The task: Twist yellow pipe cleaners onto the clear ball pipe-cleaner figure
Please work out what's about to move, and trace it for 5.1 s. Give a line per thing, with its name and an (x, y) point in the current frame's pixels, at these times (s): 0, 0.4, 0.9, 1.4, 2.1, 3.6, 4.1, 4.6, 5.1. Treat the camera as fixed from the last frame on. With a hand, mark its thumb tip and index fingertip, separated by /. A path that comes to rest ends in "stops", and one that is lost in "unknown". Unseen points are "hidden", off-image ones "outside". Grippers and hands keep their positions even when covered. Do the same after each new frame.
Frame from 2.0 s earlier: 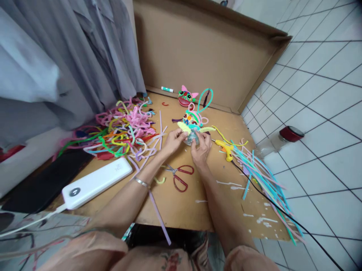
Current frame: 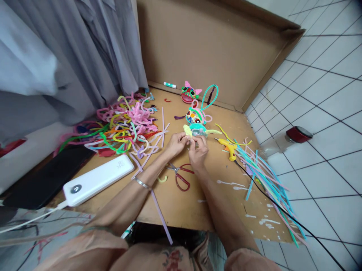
left hand: (190, 137)/(186, 143) (192, 133)/(188, 141) (191, 132)/(187, 136) (190, 130)/(186, 135) (185, 126)/(180, 135) (191, 132)/(188, 133) (191, 133)/(189, 133) (187, 136)/(187, 135) (186, 136)/(183, 139)
right hand: (193, 139)/(189, 141) (194, 136)/(192, 134) (192, 137)/(191, 139) (192, 136)/(192, 139) (185, 138)/(189, 147) stops

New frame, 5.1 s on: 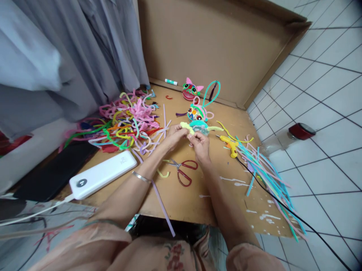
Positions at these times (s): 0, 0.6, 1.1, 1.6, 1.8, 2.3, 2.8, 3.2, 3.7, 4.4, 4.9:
left hand: (187, 133)/(185, 135) (191, 132)/(190, 132) (192, 128)/(189, 131) (192, 131)/(190, 132) (193, 131)/(190, 132) (189, 124)/(186, 131) (189, 125)/(184, 131) (193, 130)/(186, 134) (191, 130)/(186, 131) (184, 124)/(180, 125) (184, 126)/(181, 129)
right hand: (188, 134)/(192, 143) (188, 135)/(193, 143) (189, 133)/(193, 142) (189, 135)/(194, 143) (189, 135)/(193, 143) (188, 134)/(192, 142) (196, 129)/(192, 137) (191, 132)/(193, 140) (194, 131)/(191, 139) (226, 142)/(227, 142) (227, 144)/(237, 148)

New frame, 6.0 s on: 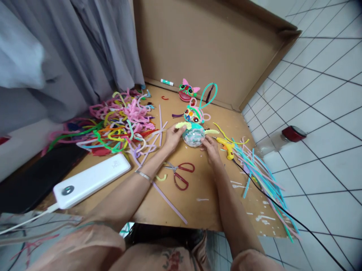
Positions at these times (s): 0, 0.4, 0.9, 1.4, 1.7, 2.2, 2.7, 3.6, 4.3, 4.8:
right hand: (201, 139)/(200, 138) (201, 138)/(200, 137) (200, 139)/(200, 137) (197, 140)/(200, 133) (196, 140)/(200, 132) (196, 140)/(200, 133) (196, 140)/(201, 133) (195, 141)/(200, 133) (194, 142)/(199, 134) (198, 140)/(200, 136)

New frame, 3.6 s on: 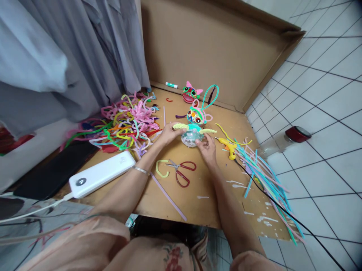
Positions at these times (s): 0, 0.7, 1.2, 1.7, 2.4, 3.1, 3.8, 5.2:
left hand: (188, 131)/(185, 129) (187, 131)/(184, 130) (185, 129)/(183, 127) (190, 135)/(186, 135) (197, 137)/(193, 141) (197, 138)/(191, 143) (195, 133)/(191, 139) (197, 138)/(194, 141)
right hand: (197, 141)/(201, 133) (196, 141)/(200, 134) (200, 139)/(202, 136) (200, 140)/(200, 135) (201, 139)/(200, 137) (197, 141)/(197, 141) (197, 141)/(196, 137) (200, 140)/(199, 136)

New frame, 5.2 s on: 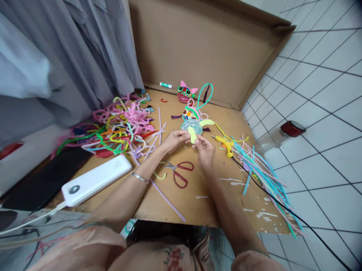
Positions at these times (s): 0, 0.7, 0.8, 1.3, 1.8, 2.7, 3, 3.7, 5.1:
right hand: (196, 140)/(195, 135) (196, 139)/(195, 137) (197, 139)/(196, 136) (198, 138)/(196, 135) (197, 139)/(197, 136) (197, 139)/(197, 141) (200, 137)/(198, 142) (200, 138)/(198, 143) (192, 142)/(191, 143)

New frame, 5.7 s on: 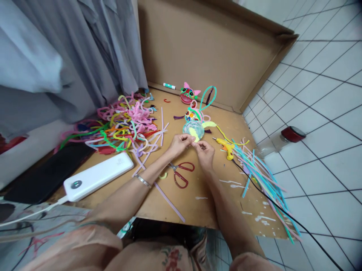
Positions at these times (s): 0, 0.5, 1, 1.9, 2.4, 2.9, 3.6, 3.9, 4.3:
left hand: (196, 138)/(191, 145) (183, 129)/(180, 135) unknown
right hand: (193, 142)/(194, 146) (191, 136)/(193, 126) (192, 150)/(191, 142) (200, 144)/(204, 138) stops

